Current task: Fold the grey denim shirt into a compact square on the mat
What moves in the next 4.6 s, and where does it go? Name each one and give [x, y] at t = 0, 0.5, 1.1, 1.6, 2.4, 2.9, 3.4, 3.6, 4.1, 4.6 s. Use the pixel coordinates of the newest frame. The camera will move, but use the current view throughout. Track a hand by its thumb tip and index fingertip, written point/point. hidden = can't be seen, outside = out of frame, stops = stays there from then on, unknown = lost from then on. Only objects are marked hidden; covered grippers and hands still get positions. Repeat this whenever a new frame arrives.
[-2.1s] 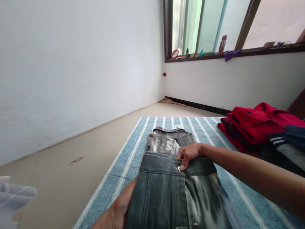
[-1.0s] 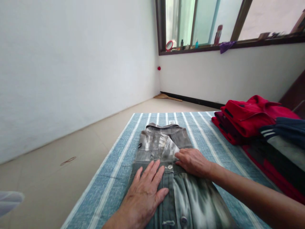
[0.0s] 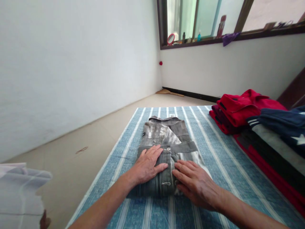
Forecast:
left hand: [165, 165]/[164, 151] [168, 170]/[166, 171] [169, 169]/[168, 172] [171, 164]/[169, 165] [171, 158]/[168, 160] [166, 156]/[167, 162] [166, 158]/[168, 163] [167, 157]/[168, 162] [167, 157]/[167, 157] [162, 150]/[167, 149]
right hand: [179, 186]/[171, 177] [179, 185]/[172, 177] [178, 185]/[175, 178] [177, 183]/[177, 183] [177, 183]/[177, 185] [176, 184]/[174, 182] [176, 183]/[174, 181] [176, 182]/[175, 181] [172, 175]/[173, 180] [175, 174]/[173, 178]

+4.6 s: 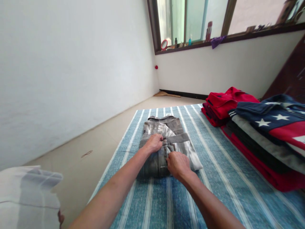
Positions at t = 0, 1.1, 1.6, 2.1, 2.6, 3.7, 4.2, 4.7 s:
left hand: [159, 143]/[163, 142] [165, 142]/[164, 143] [163, 142]/[163, 143] [164, 140]/[162, 141] stops
right hand: [170, 159]/[169, 163] [171, 160]/[168, 162] [167, 159]/[167, 162] [165, 160]/[168, 165] [163, 160]/[168, 160] [168, 166]/[167, 168] [172, 166]/[169, 169] [172, 166]/[170, 168]

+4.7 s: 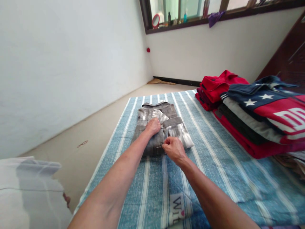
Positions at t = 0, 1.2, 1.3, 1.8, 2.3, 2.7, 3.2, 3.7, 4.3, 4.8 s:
left hand: [158, 124]/[159, 125] [158, 122]/[159, 123] [158, 122]/[159, 122] [159, 160]/[162, 143] [156, 157]/[163, 141] [156, 158]/[163, 142] [158, 158]/[163, 142] [159, 158]/[164, 141] [159, 158]/[164, 141] [152, 153]/[162, 136]
right hand: [166, 147]/[164, 149] [166, 147]/[163, 146] [166, 146]/[164, 146] [170, 144]/[168, 147] [169, 153]/[164, 148] [170, 156]/[164, 151] [172, 155]/[165, 152] [172, 157]/[165, 154] [172, 155]/[164, 151] [168, 146]/[161, 145]

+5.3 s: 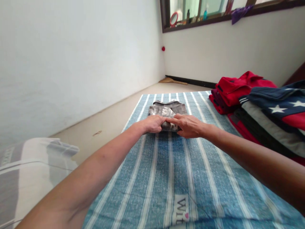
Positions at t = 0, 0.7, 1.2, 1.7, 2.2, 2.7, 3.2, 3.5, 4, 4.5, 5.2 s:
grey denim shirt: [168, 117] [168, 116] [167, 114] [167, 114] [169, 121] [169, 125] stops
left hand: [159, 129]/[171, 124] [163, 130]/[169, 121] [165, 114]/[164, 112] [165, 116]/[165, 112] [166, 135]/[164, 135] [166, 146]/[165, 147] [166, 150]/[166, 151] [167, 151]/[167, 152] [167, 152]/[169, 154] [167, 151]/[169, 154] [164, 140]/[166, 137]
right hand: [179, 129]/[165, 119] [176, 121]/[166, 116] [171, 109]/[163, 104] [171, 111]/[163, 106] [176, 132]/[171, 129] [173, 142]/[172, 143] [173, 147]/[172, 148] [173, 149]/[173, 148] [172, 146]/[171, 147] [172, 148]/[170, 151] [169, 137]/[167, 135]

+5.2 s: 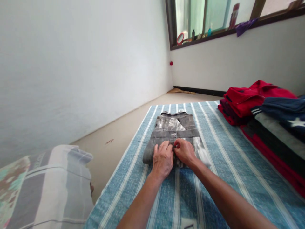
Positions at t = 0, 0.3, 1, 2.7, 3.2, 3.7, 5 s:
grey denim shirt: [176, 137] [175, 136] [175, 137] [173, 138] [172, 116] stops
left hand: [172, 152]/[173, 149] [171, 151]/[171, 142] [168, 150]/[168, 139] [149, 148]/[153, 135] [149, 121]/[152, 123] [157, 114]/[156, 120] [160, 111]/[158, 113]
right hand: [177, 148]/[175, 147] [174, 147]/[172, 148] [185, 144]/[180, 138] [201, 148]/[192, 135] [192, 112]/[195, 121] unknown

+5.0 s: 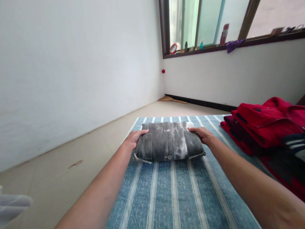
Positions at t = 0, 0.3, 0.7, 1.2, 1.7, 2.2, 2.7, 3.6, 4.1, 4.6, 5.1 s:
grey denim shirt: [169, 141] [177, 143] outside outside outside outside outside outside outside outside outside
left hand: [151, 132]/[149, 133] [141, 165]/[130, 135] outside outside outside outside/[173, 224] outside outside outside outside outside
right hand: [187, 130]/[189, 131] [218, 152]/[216, 140] outside outside outside outside outside outside outside outside outside

